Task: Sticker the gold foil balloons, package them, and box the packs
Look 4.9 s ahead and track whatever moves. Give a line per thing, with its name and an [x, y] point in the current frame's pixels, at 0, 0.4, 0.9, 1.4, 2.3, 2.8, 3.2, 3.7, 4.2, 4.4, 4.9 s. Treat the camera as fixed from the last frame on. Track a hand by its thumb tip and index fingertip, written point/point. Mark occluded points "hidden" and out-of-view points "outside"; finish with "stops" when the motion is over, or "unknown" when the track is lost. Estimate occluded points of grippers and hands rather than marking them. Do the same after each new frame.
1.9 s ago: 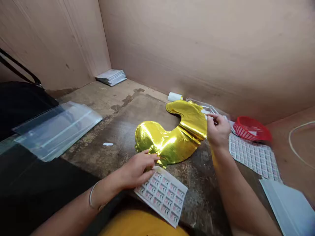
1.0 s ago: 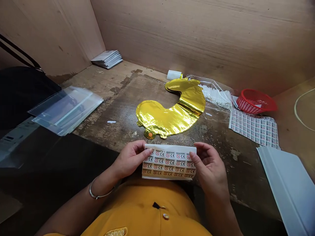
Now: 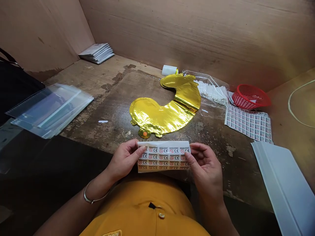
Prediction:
CE sticker sheet: [163, 157] [165, 156] [158, 154] [161, 161] [154, 170] [154, 168] [156, 164] [143, 171] stops
left hand: [147, 147]/[145, 154] [140, 147]/[134, 136] [147, 153]/[147, 148] [145, 155]/[147, 152] [143, 149]/[137, 158] [156, 156]/[156, 154] [158, 157]/[158, 152] [156, 155]/[156, 158] stops
right hand: [185, 152]/[190, 146] [185, 155]/[188, 147] [176, 160]/[179, 153] [178, 161]/[177, 160] [175, 156]/[173, 162] [167, 157]/[164, 158] [167, 156]/[167, 159] [165, 151]/[161, 149] [165, 155]/[158, 151] [164, 155]/[157, 148] [167, 152]/[161, 145]

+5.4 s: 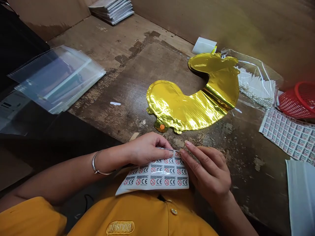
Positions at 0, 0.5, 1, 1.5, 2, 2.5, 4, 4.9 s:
CE sticker sheet: [156, 174] [156, 174] [152, 155] [150, 156] [150, 156] [150, 156] [150, 154] [149, 153]
gold foil balloon: [190, 109] [190, 109] [190, 109] [190, 109] [190, 109] [190, 109] [191, 102] [223, 77]
small CE sticker: hidden [178, 155] [197, 114] [169, 118] [165, 120] [163, 122] hidden hidden
left hand: [174, 156]/[174, 159] [173, 158]/[174, 160] [161, 140]/[160, 142] [156, 139]/[161, 139] [155, 140]/[160, 139] [156, 138]/[158, 140] [161, 136]/[161, 135] [162, 131]/[161, 134]
right hand: [187, 159]/[181, 152] [184, 156]/[180, 155] [194, 119]/[194, 121] [171, 115]/[171, 119] [167, 118]/[168, 120] [166, 118]/[168, 119] [175, 109]/[177, 118] [261, 52]/[257, 54]

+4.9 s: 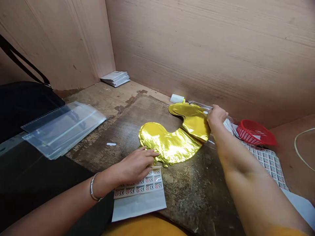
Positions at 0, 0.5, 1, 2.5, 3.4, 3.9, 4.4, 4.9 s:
CE sticker sheet: [140, 193] [150, 195] [143, 215] [142, 216] [143, 214] [145, 216] [143, 212] [144, 219]
left hand: [152, 168]/[151, 170] [159, 176]/[159, 176] [158, 187]/[156, 189] [158, 189]/[158, 192] [159, 188]/[159, 191] [160, 189]/[158, 192] [157, 192]/[155, 195] [158, 192]/[155, 196]
right hand: [209, 106]/[208, 106] [165, 185]/[163, 187] [169, 184]/[169, 173] [164, 190]/[158, 186] [165, 190]/[160, 183] [163, 188]/[162, 180] [163, 190]/[161, 183] [165, 193]/[160, 189]

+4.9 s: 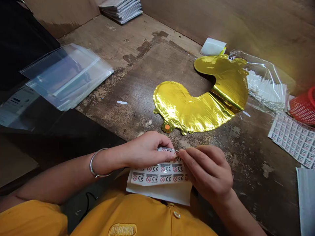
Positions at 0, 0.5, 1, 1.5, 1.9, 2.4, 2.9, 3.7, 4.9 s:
CE sticker sheet: [159, 176] [156, 175] [159, 168] [159, 170] [158, 175] [155, 175] [156, 178] [167, 161] [159, 161]
small CE sticker: hidden hidden hidden hidden hidden [174, 149] [177, 150] [190, 125] [171, 120]
left hand: [176, 156]/[172, 159] [180, 155]/[169, 157] [177, 155]/[175, 157] [176, 158]/[173, 159] [176, 156]/[172, 159] [176, 156]/[170, 159] [179, 158]/[171, 159] [169, 144]/[170, 146] [165, 144]/[166, 145]
right hand: [185, 159]/[179, 154] [188, 161]/[177, 156] [181, 148]/[178, 145] [181, 151]/[178, 147] [185, 159]/[175, 155] [185, 158]/[176, 153] [188, 162]/[176, 156] [193, 123]/[193, 125] [175, 119]/[175, 122]

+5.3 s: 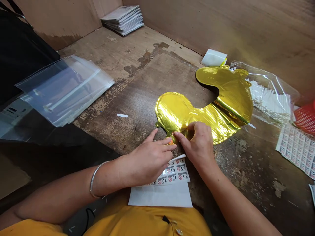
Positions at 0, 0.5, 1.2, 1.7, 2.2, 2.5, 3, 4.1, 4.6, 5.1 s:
CE sticker sheet: [162, 182] [158, 188] [166, 178] [163, 174] [163, 170] [165, 172] [181, 192] [174, 200] [172, 205] [168, 203]
gold foil balloon: [201, 117] [201, 122] [201, 119] [198, 117] [235, 87] [233, 91] stops
left hand: [168, 161]/[170, 161] [164, 167]/[162, 168] [167, 161]/[164, 161] [173, 155]/[169, 156] [173, 155]/[171, 157] [176, 157]/[172, 158] [178, 175]/[176, 165] [178, 176]/[176, 177] [179, 179]/[180, 180] [179, 176]/[175, 179]
right hand: [180, 129]/[186, 128] [175, 146]/[169, 138] [184, 125]/[188, 137] [188, 131]/[189, 122] [258, 76]/[255, 82] [263, 83]/[253, 83] [203, 175]/[201, 178] [199, 182]/[197, 175] [191, 179]/[187, 179] [191, 187]/[182, 185]

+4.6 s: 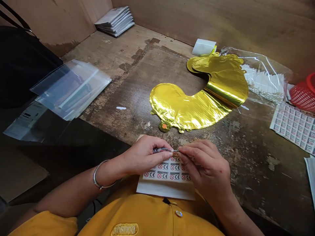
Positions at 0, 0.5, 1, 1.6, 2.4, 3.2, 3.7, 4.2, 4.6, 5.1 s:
CE sticker sheet: [166, 174] [163, 174] [165, 160] [163, 159] [163, 159] [164, 156] [167, 158] [169, 155] [174, 147] [172, 160]
gold foil balloon: [193, 109] [193, 109] [193, 109] [193, 109] [193, 109] [193, 102] [189, 103] [224, 75] stops
small CE sticker: [176, 153] [175, 152] [176, 118] [167, 119] [168, 119] hidden hidden hidden hidden hidden
left hand: [172, 154]/[174, 156] [172, 152]/[170, 156] [164, 140]/[165, 142] [163, 140]/[164, 142] [163, 140]/[164, 141] [160, 138]/[162, 138] [171, 136]/[168, 137] [169, 136]/[168, 137] [171, 135]/[172, 137] [173, 147]/[169, 143]
right hand: [182, 153]/[178, 152] [183, 160]/[174, 158] [179, 115]/[180, 117] [170, 118]/[170, 121] [177, 117]/[176, 115] [173, 116]/[179, 123] [176, 120]/[177, 110] [239, 63]/[241, 67] [198, 115]/[197, 104] [191, 143]/[189, 141]

